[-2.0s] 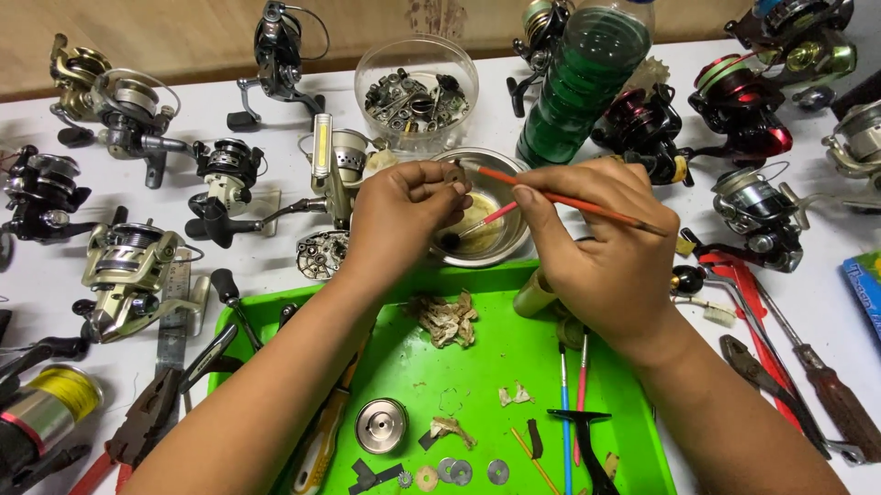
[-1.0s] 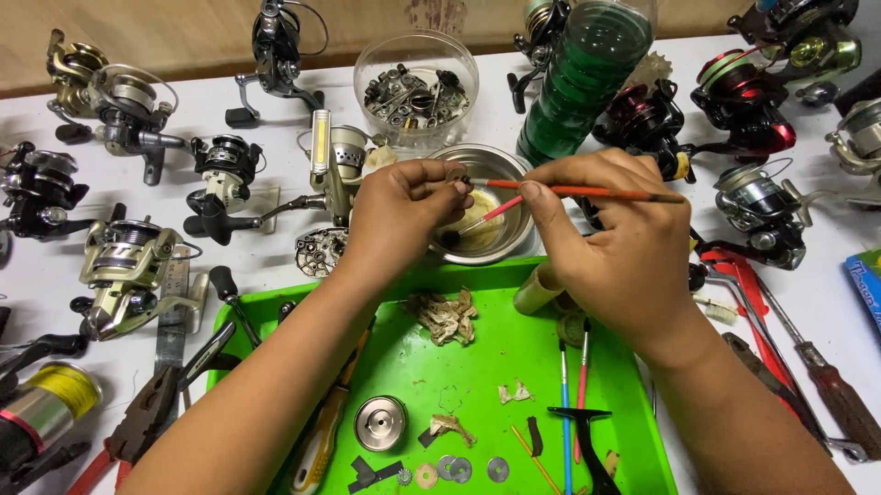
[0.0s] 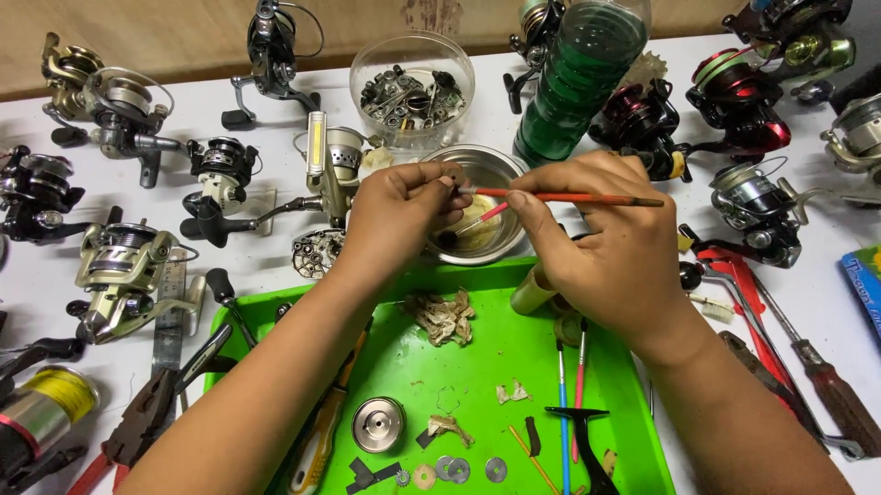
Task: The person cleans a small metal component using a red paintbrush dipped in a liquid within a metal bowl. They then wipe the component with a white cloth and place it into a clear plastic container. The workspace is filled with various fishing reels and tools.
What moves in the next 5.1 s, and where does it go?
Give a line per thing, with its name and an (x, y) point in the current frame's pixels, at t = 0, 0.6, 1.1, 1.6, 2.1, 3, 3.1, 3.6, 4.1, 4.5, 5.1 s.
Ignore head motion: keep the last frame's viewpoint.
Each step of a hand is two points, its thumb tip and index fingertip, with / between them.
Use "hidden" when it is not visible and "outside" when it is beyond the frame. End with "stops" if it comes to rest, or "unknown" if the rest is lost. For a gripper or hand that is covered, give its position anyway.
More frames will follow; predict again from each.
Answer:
orange-red paintbrush: (562, 197) (561, 193) (564, 192) (541, 173) (530, 186) (530, 186) (530, 186) (530, 186) (530, 186) hidden hidden
stained white cloth: (377, 161) (377, 161) (377, 161) (377, 161) (377, 161) (373, 189) (379, 192) (449, 71) (478, 160) (492, 164) (457, 175)
left hand: (447, 180)/(468, 178) (441, 185)/(464, 173) (445, 188)/(466, 174) (466, 203)/(474, 192) (466, 198)/(474, 191) (477, 207)/(477, 228) (479, 218)/(475, 236) (469, 186)/(479, 167) (459, 148)/(458, 122) (475, 168)/(473, 147) (440, 160)/(412, 93)
right hand: (516, 191)/(521, 193) (518, 183)/(523, 186) (521, 187)/(526, 189) (523, 186)/(522, 184) (630, 135)/(659, 82) (387, 189)/(355, 184) (388, 185)/(369, 184) (480, 62)/(488, 55) (501, 129)/(485, 116) (516, 130)/(502, 113) (470, 164)/(465, 159)

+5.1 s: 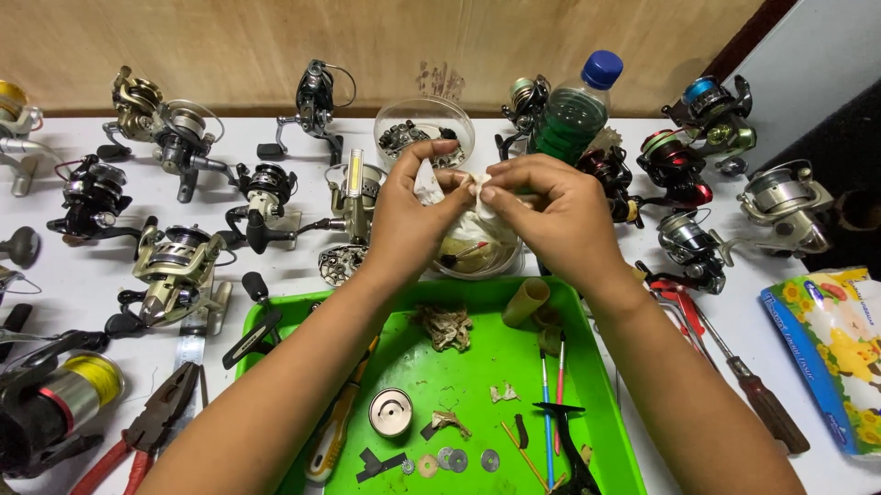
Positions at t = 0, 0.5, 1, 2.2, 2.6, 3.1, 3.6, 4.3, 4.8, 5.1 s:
stained white cloth: (471, 203) (483, 200) (502, 218) (509, 219) (508, 215) (504, 227) (510, 235) stops
left hand: (463, 189)/(445, 139) (510, 215)/(494, 180) (503, 218)/(509, 210) (506, 208)/(509, 191) (500, 205)/(507, 183) (503, 208)/(503, 205) (513, 221)/(512, 209) (511, 225)/(514, 220) (503, 208)/(506, 202) (510, 203)/(519, 195)
right hand: (488, 192)/(484, 188) (506, 183)/(509, 177) (515, 201)/(511, 201) (525, 203)/(522, 216) (529, 191)/(522, 208) (527, 204)/(522, 203) (529, 206)/(527, 203) (522, 201)/(518, 203) (519, 210)/(514, 215) (522, 210)/(515, 215)

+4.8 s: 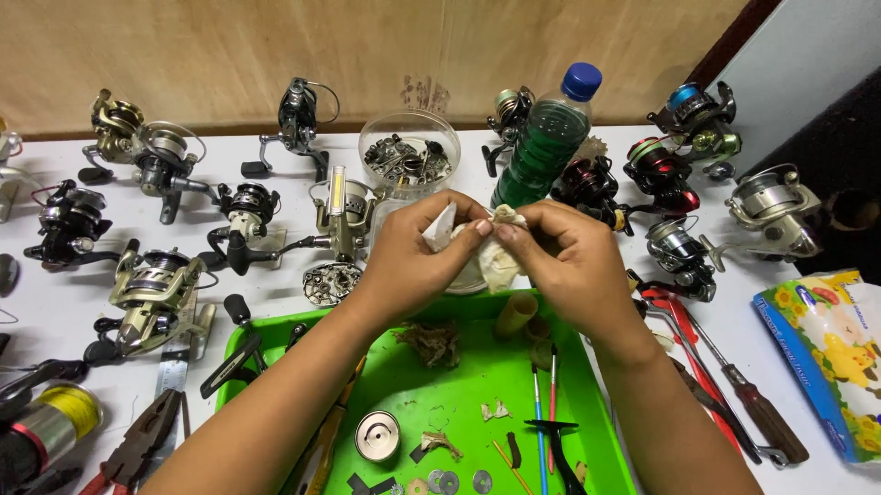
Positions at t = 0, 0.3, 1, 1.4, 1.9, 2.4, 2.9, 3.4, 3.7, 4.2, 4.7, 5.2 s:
orange-red paintbrush: hidden hidden hidden hidden hidden (486, 246) (486, 246) (486, 246) (459, 239) (451, 231) (463, 232) (467, 240)
pink paintbrush: hidden hidden hidden hidden hidden (473, 257) (473, 257) (473, 257) (463, 262) (452, 251) (468, 243) (455, 266)
small round washer: hidden hidden hidden hidden hidden (548, 232) (482, 374) (426, 494) stops
stained white cloth: (489, 243) (491, 250) (479, 247) (479, 247) (484, 243) (460, 209) (460, 202) (426, 180) (407, 164) (380, 162) (385, 165) (430, 171)
left hand: (483, 225)/(487, 218) (490, 220)/(500, 211) (498, 220)/(497, 218) (482, 220)/(485, 216) (483, 222)/(486, 218) (435, 190)/(439, 200) (432, 186)/(435, 190) (394, 170)/(404, 177) (370, 165)/(376, 158) (343, 162)/(348, 155) (345, 168)/(351, 163) (408, 164)/(411, 156)
right hand: (500, 227)/(496, 231) (503, 227)/(496, 232) (504, 229)/(503, 215) (513, 227)/(509, 220) (524, 212)/(517, 204) (553, 235)/(555, 204) (439, 478)/(428, 477) (516, 259)/(500, 252) (482, 262)/(480, 259) (475, 245)/(479, 244) (491, 240)/(490, 237) (449, 211)/(463, 170)

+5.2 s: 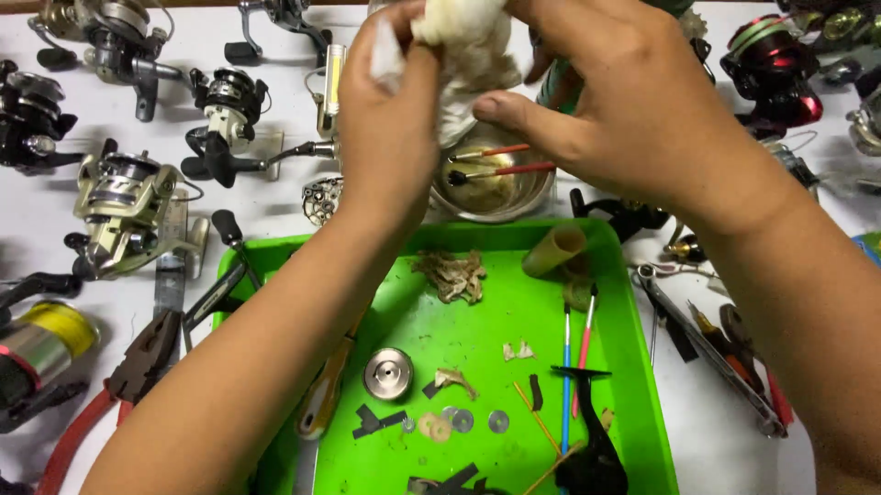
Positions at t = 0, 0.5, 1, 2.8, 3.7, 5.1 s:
stained white cloth: (461, 48) (423, 84) (463, 159) (515, 86) (488, 155) (568, 71)
left hand: (430, 37)/(435, 23) outside/(410, 22) (317, 76)/outside (461, 139)/(491, 71) (205, 48)/outside (161, 57)/outside
right hand: (484, 111)/(510, 48) (439, 104)/(476, 112) (487, 194)/(495, 194) (490, 112)/(552, 146) (534, 155)/(523, 127) (575, 39)/(566, 81)

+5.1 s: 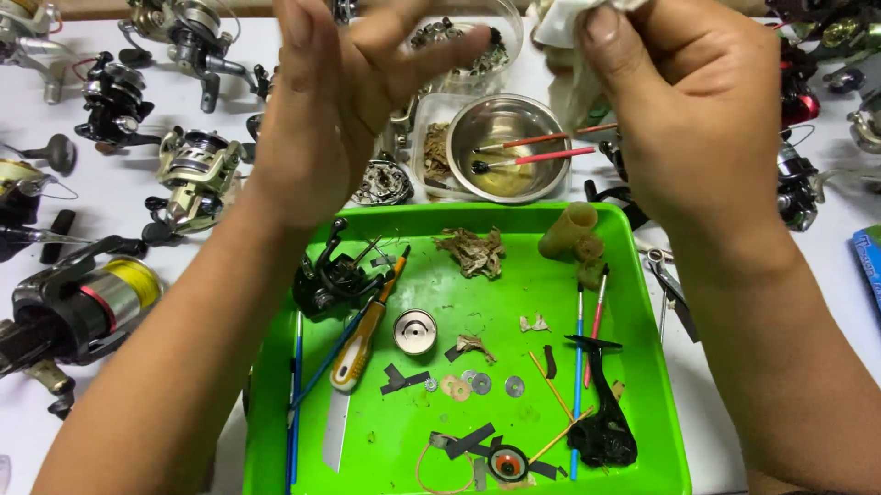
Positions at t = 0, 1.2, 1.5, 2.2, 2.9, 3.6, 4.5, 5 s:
stained white cloth: (575, 48) (513, 125) (500, 104) (591, 32) (452, 192) (449, 328) (371, 483) (371, 483)
small crumpled paper scrap: (474, 345) (474, 345) (474, 345) (474, 345) (474, 345) hidden (462, 349) (525, 308)
left hand: (298, 14)/outside (412, 143)/outside (486, 266)/(468, 48) (512, 235)/(522, 136) (486, 278)/(556, 236) (433, 252)/(458, 176) (483, 201)/(513, 153) (477, 225)/(513, 195)
right hand: (580, 21)/(574, 57) (497, 152)/(522, 129) (523, 138)/(504, 156) (576, 122)/(536, 81) (505, 209)/(469, 177) (491, 349)/(453, 339) (480, 363)/(482, 346) (537, 316)/(516, 303)

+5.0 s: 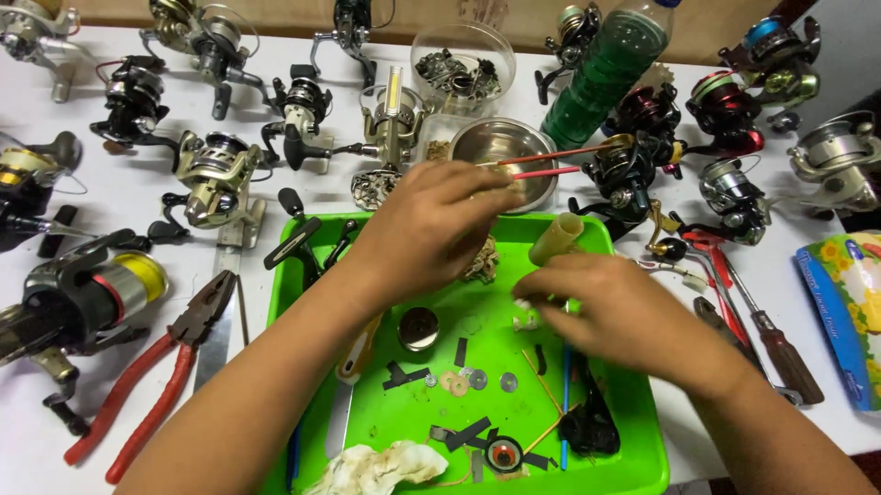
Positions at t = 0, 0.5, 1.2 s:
left hand: (485, 225)/(520, 198) (469, 251)/(494, 238) (471, 246)/(491, 238)
right hand: (535, 310)/(516, 299) (535, 315)/(526, 304) (482, 372)/(468, 358)

